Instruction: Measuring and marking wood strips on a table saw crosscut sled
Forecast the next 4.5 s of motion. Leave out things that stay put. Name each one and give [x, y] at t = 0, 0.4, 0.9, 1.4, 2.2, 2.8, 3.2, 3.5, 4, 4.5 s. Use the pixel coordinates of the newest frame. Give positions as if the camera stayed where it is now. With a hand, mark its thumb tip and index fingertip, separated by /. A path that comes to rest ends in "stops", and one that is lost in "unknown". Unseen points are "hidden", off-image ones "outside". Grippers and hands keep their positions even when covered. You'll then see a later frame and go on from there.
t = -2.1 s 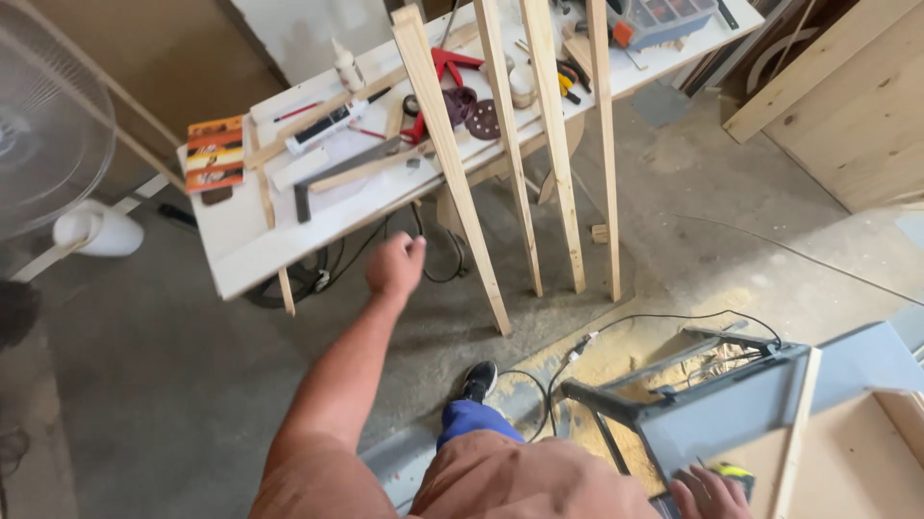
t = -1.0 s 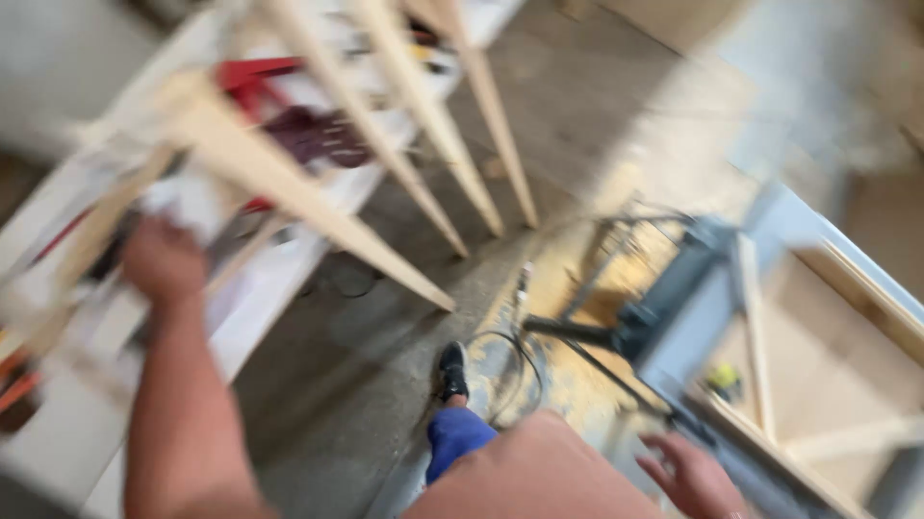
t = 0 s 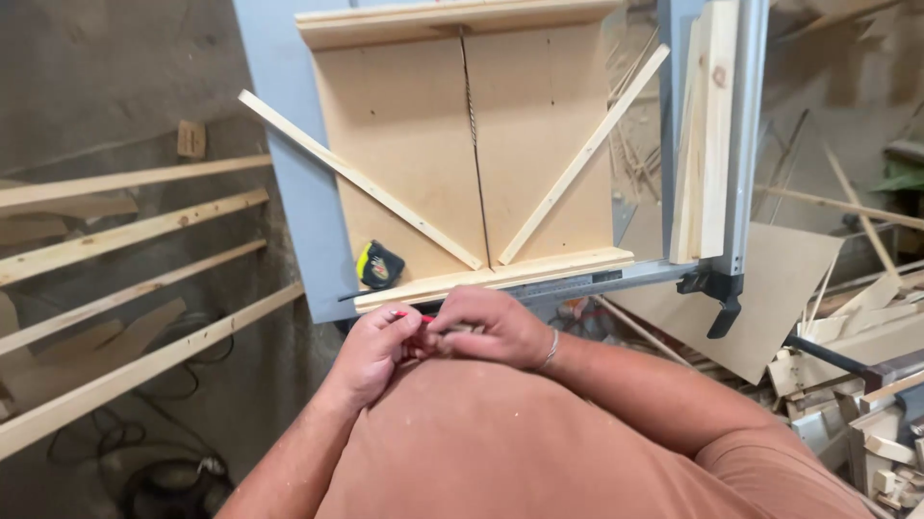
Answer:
red pencil: [430, 326] [597, 194] [608, 229] [611, 231] [361, 95] [357, 101] [360, 103] [428, 152] [512, 219] [503, 209]
black and yellow tape measure: [380, 265] [380, 265] [370, 266] [326, 246] [319, 243] stops
left hand: [417, 317]/[427, 320] [457, 254]/[449, 247] [391, 263]/[357, 236] [319, 227]/[324, 219] [442, 243]/[404, 199] [436, 241]/[402, 200] [436, 245]/[404, 201] stops
right hand: [440, 343]/[428, 334] [610, 192]/[594, 200] [651, 231]/[651, 240] [630, 256]/[633, 257] [356, 134]/[347, 130] [357, 136]/[349, 138] [355, 134]/[346, 136] [414, 180]/[409, 183] [495, 242]/[490, 244] [486, 233]/[485, 238]

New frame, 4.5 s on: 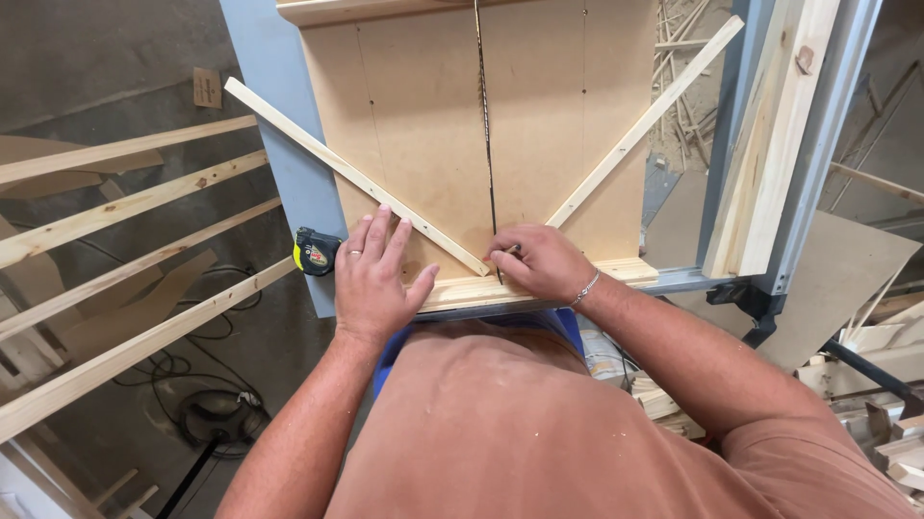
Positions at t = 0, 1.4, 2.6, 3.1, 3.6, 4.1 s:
red pencil: [504, 254] [307, 142] [361, 210] [451, 268] [485, 272] [520, 276]
left hand: [435, 267]/[407, 223] [428, 269]/[400, 227] [418, 301]/[399, 283] [415, 305]/[392, 287] [415, 306]/[392, 288] [423, 301]/[401, 284]
right hand: [492, 254]/[491, 258] [319, 160]/[308, 149] [376, 236]/[357, 222] [463, 291]/[451, 278] [477, 300]/[471, 293] [515, 279]/[510, 271]

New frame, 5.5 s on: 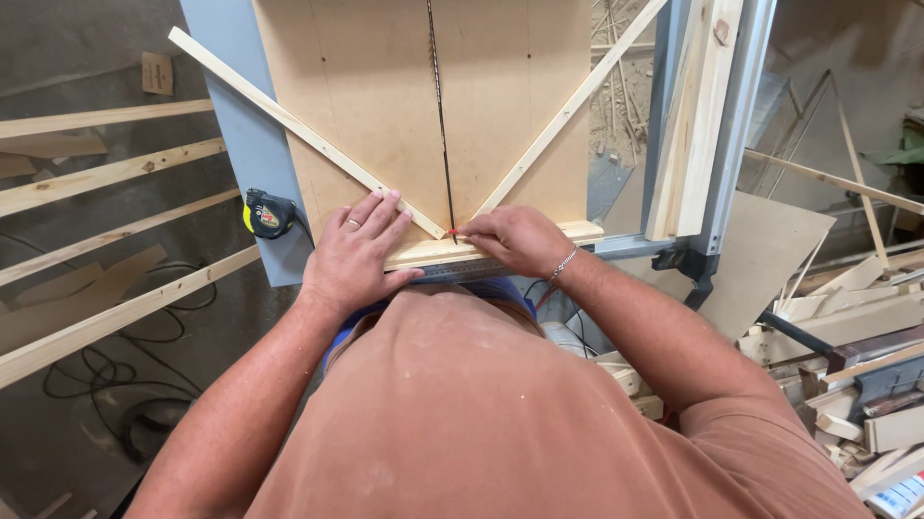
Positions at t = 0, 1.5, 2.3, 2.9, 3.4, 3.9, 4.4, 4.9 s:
red pencil: [459, 232] [507, 198] [468, 207] [507, 156] [602, 45] [477, 203] [466, 243] [425, 231]
right hand: [465, 240]/[456, 236] [501, 206]/[502, 193] [456, 207]/[460, 210] [495, 157]/[503, 161] [596, 34]/[605, 38] [485, 201]/[479, 198] [466, 249]/[467, 244] [433, 242]/[444, 225]

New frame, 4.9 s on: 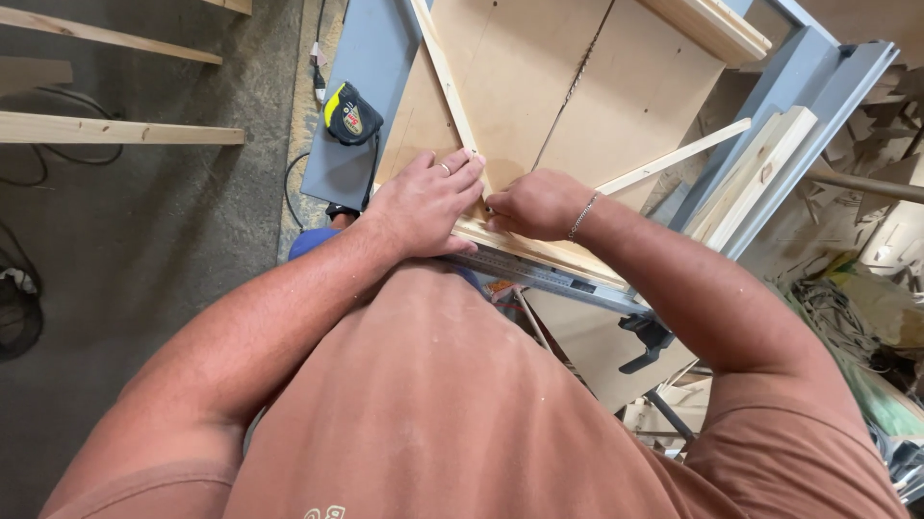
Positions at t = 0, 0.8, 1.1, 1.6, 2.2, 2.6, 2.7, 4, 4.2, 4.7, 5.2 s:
red pencil: [489, 211] [489, 215] [489, 210] [552, 191] [551, 238] [544, 237] [539, 238] [558, 239] [547, 239] [658, 183] [619, 189]
right hand: [494, 224]/[509, 213] [490, 228]/[507, 219] [490, 226]/[506, 218] [552, 180]/[551, 183] [555, 243]/[548, 235] [555, 238]/[555, 241] [553, 238]/[556, 245] [572, 246]/[560, 242] [562, 243]/[551, 240] [671, 194]/[664, 206] [634, 194]/[628, 177]

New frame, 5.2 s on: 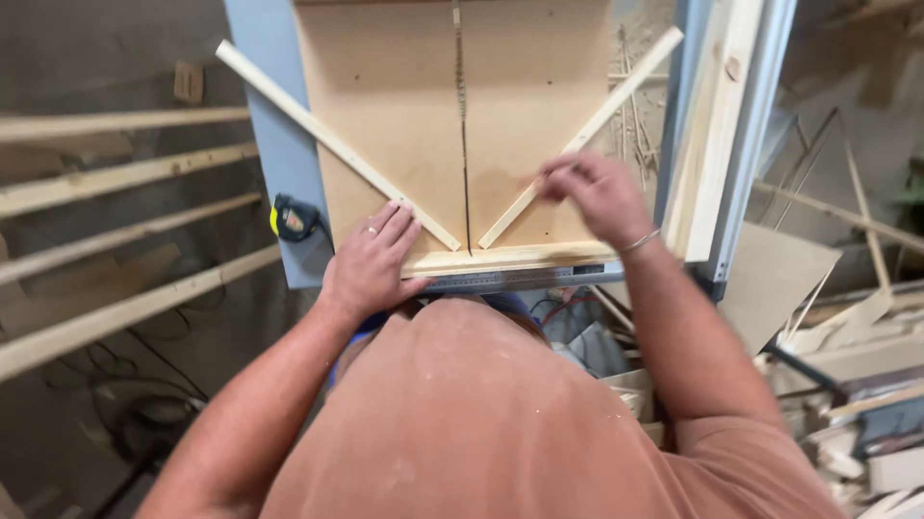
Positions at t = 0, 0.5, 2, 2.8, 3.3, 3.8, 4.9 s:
red pencil: [540, 177] [471, 228] [498, 220] [455, 236] [472, 224] [472, 220] [544, 206]
left hand: [430, 278]/[420, 224] [430, 279]/[416, 223] [429, 276]/[406, 241] stops
right hand: [556, 176]/[544, 162] [469, 233]/[458, 230] [485, 233]/[478, 229] [454, 251]/[467, 241] [455, 235]/[461, 230] [448, 238]/[442, 230] [508, 214]/[504, 210]

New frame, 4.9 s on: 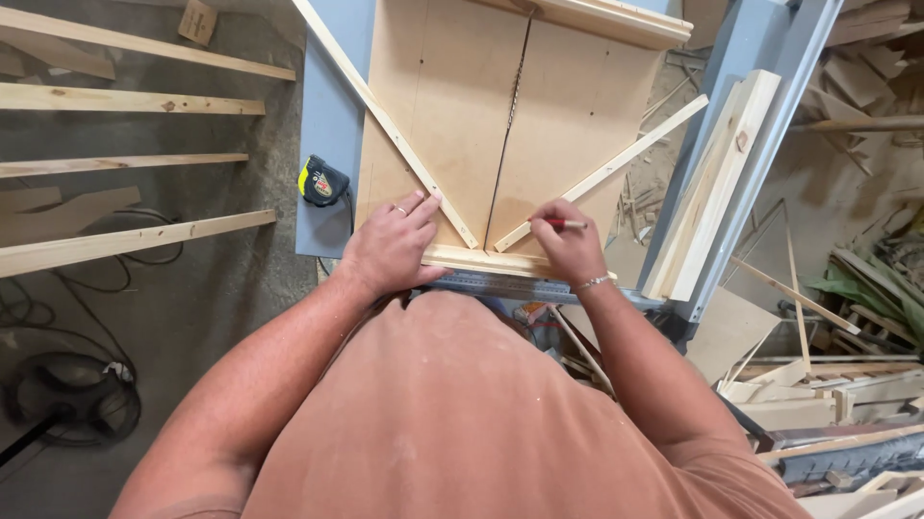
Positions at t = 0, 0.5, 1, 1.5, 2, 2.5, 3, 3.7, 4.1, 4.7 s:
red pencil: [560, 223] [538, 248] [542, 245] [536, 168] [525, 154] stops
thin pine strip: [384, 123] [384, 123] [384, 123] [384, 123] [384, 123] [387, 130] [386, 119] [417, 84] [419, 103] [433, 108]
left hand: [443, 269]/[428, 230] [441, 268]/[426, 229] [443, 267]/[427, 229] [450, 272]/[428, 234] [387, 163]/[377, 95] [371, 140]/[359, 80] [367, 85]/[362, 61] [405, 109]/[402, 81] [389, 105]/[416, 70] [525, 248]/[572, 179]
right hand: [530, 224]/[527, 219] [518, 244]/[518, 240] [523, 241]/[524, 240] [521, 175]/[543, 190] [435, 174]/[447, 163] [392, 187]/[423, 165] [398, 180]/[419, 173] [538, 164]/[568, 125] [615, 191]/[618, 198] [637, 129]/[615, 145]

